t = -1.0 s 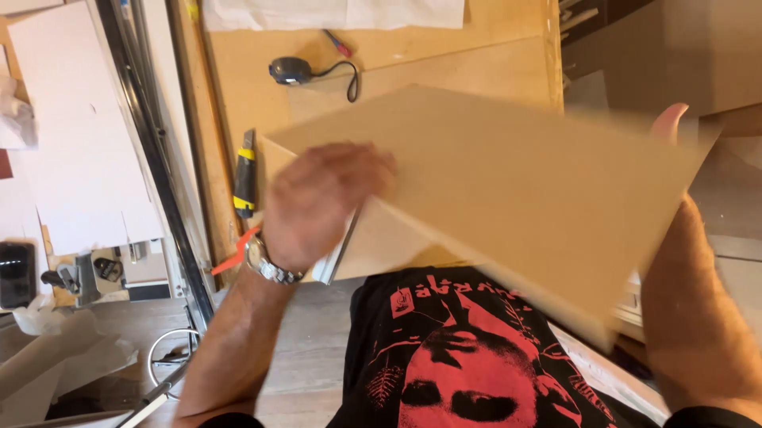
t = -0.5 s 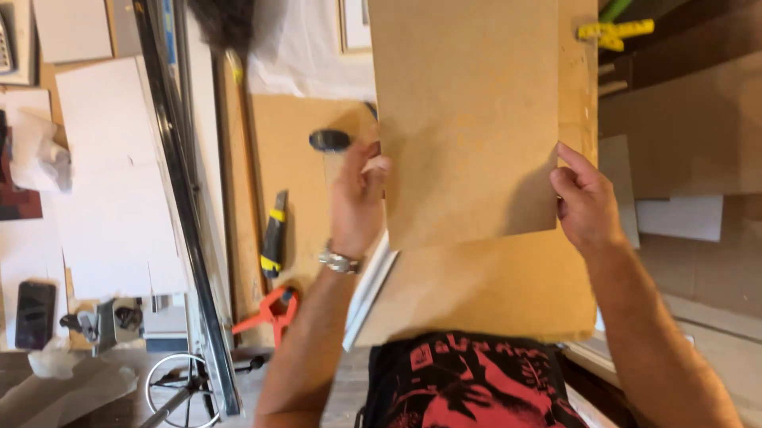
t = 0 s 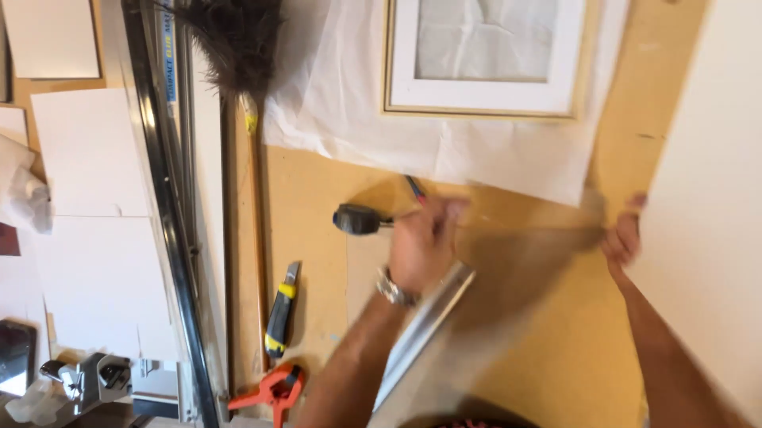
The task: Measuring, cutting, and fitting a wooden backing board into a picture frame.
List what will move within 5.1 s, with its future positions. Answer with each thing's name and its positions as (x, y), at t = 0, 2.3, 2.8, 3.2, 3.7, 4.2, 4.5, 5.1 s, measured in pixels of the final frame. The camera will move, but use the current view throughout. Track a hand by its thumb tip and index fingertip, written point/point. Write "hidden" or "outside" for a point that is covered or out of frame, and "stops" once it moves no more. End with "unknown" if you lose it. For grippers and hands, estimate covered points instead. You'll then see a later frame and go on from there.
brown MDF backing board: (708, 202) (684, 243) (565, 270) (622, 293) (745, 135) (464, 133) (241, 200) (227, 202)
wooden picture frame with white mat: (486, 36) (486, 36) (486, 36) (486, 36) (486, 36) (486, 36) (486, 36) (482, 51)
aluminium straightedge ruler: (423, 331) (401, 341) (282, 334) (308, 390) stops
black and blue tape measure: (356, 219) (356, 219) (356, 219) (356, 219) (261, 192) stops
left hand: (458, 208)/(466, 202) (408, 363)/(430, 332) (307, 347)/(305, 314) (447, 250)/(452, 223) (339, 163)/(323, 156) (366, 209)/(351, 179) (180, 267)/(171, 247) (332, 69)/(337, 53)
right hand: (665, 207)/(646, 215) (667, 292)/(662, 328) (680, 362)/(673, 367) (730, 406)/(711, 427) outside (610, 166)/(600, 173) (432, 262)/(422, 246) (595, 53)/(597, 56)

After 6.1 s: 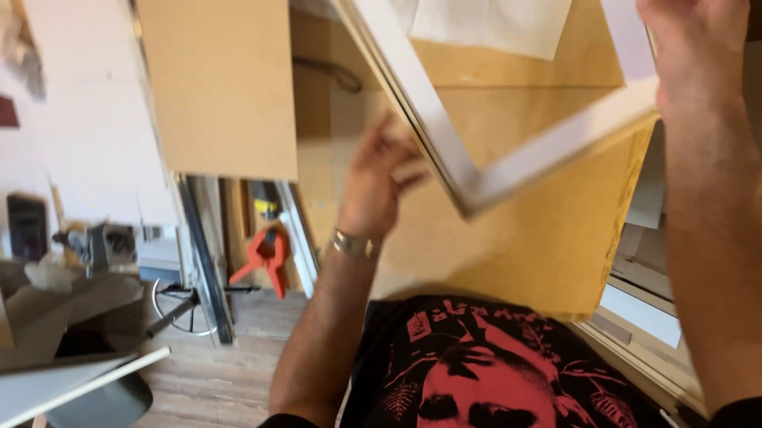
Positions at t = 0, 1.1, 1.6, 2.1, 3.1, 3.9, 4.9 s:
brown MDF backing board: (220, 65) (220, 65) (228, 70) (497, 254) (469, 205) (456, 204) (455, 209)
left hand: (406, 139)/(396, 113) (395, 280)/(405, 276) (273, 176)/(254, 170) (370, 289)/(359, 260) (369, 259)/(355, 237) (364, 258)/(360, 224) (364, 281)/(358, 258)

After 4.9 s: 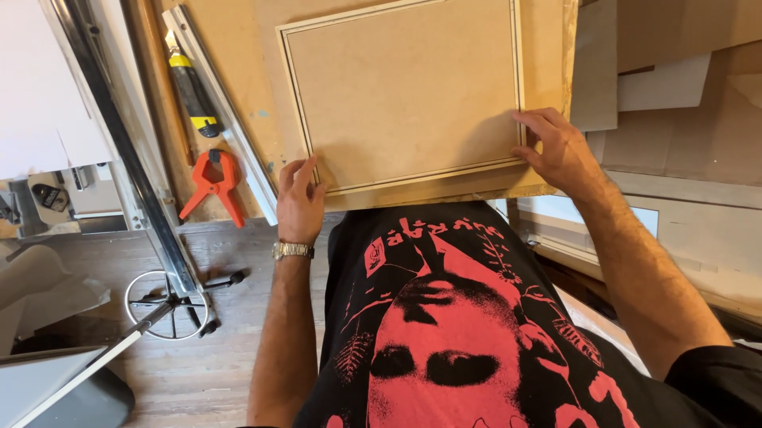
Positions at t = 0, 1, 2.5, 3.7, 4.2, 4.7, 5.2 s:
left hand: (326, 186)/(314, 159) (323, 186)/(316, 153) (345, 125)/(324, 102) (317, 158)/(302, 136) stops
right hand: (512, 150)/(513, 118) (517, 146)/(533, 142) (459, 99)/(475, 50) (515, 126)/(528, 99) stops

